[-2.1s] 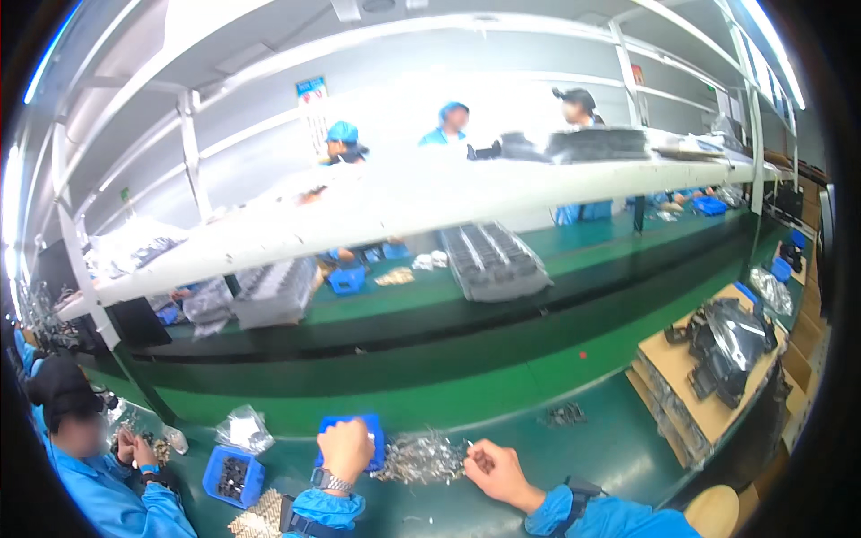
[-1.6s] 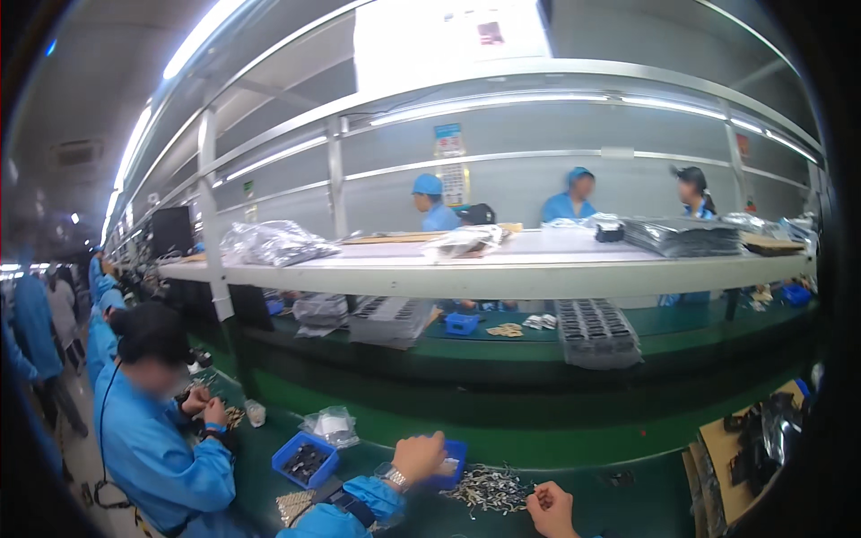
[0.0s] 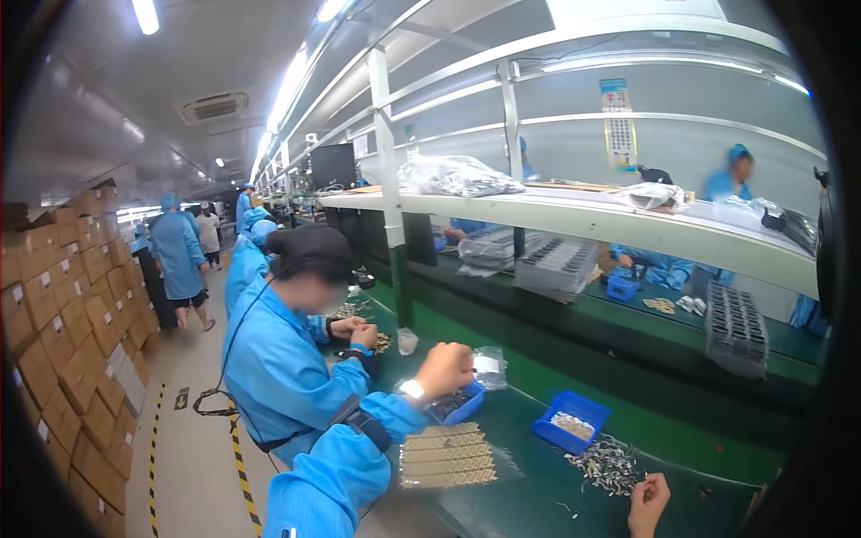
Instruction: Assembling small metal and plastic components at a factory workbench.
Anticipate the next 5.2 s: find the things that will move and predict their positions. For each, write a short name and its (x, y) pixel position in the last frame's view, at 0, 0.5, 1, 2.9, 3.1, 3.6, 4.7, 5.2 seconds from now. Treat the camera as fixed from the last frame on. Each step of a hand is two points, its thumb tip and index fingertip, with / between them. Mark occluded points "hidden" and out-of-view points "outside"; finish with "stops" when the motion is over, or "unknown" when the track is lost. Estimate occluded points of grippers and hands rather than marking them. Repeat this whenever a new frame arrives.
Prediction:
left hand: (469, 373)/(469, 365) (557, 422)/(568, 416) (603, 486)/(612, 481) (595, 505)/(607, 498) stops
right hand: (639, 485)/(642, 484) (643, 481)/(646, 478) (634, 488)/(638, 485) (609, 511)/(615, 512) stops

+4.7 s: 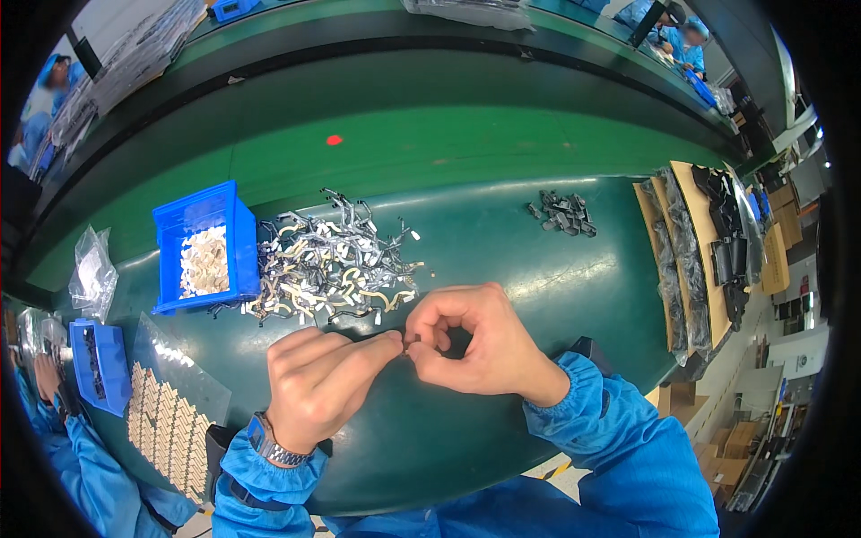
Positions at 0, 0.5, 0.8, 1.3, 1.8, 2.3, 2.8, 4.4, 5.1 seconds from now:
small black plastic part: (405, 347) (408, 346) (409, 347) (408, 347) (405, 348) (406, 371) (403, 365) (395, 373) (403, 376)
left hand: (380, 356)/(392, 341) (377, 358)/(392, 340) (379, 356)/(394, 342) (379, 357)/(395, 342) (378, 353)/(390, 342) (375, 364)/(379, 367) (373, 360)/(375, 362) (374, 361)/(369, 374) (377, 359)/(376, 367)
right hand: (413, 354)/(424, 347) (415, 352)/(424, 347) (415, 353)/(423, 348) (412, 354)/(428, 346) (409, 356)/(425, 347) (423, 365)/(410, 358) (419, 362)/(409, 353) (412, 375)/(406, 366) (414, 373)/(398, 371)

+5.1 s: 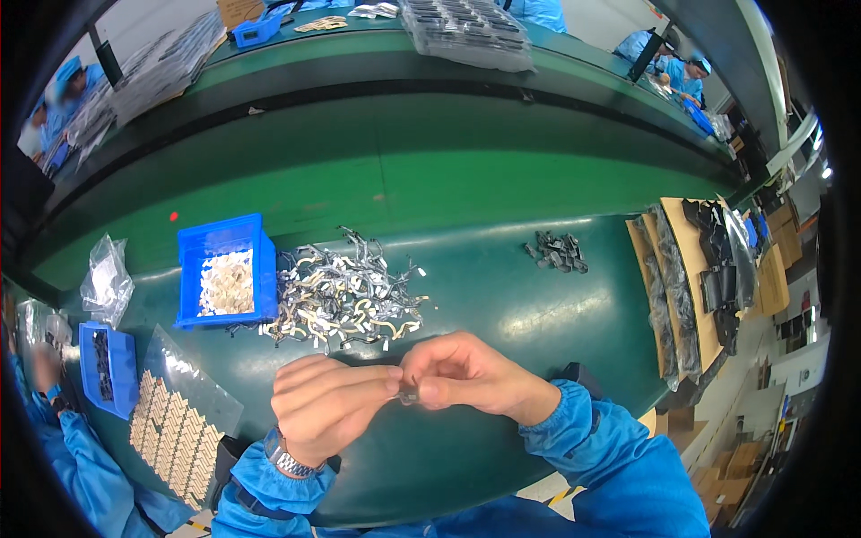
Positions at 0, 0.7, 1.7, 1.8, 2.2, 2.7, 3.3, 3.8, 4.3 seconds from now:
small black plastic part: (408, 395) (423, 401) (415, 373) (413, 376) (417, 381) (410, 375) (418, 365) hidden hidden
left hand: (384, 380)/(384, 386) (392, 400)/(403, 398) (408, 388)/(402, 362) (406, 386)/(400, 362) (406, 386)/(406, 377) (400, 384)/(395, 377) (405, 373)/(407, 369) (404, 351)/(403, 343) (409, 347)/(407, 346)
right hand: (418, 392)/(403, 392) (434, 396)/(432, 400) (424, 378)/(422, 371) (419, 381)/(418, 374) (416, 380)/(416, 375) (416, 361)/(406, 372) (407, 376)/(411, 360) (570, 236)/(572, 234) (519, 247)/(546, 210)

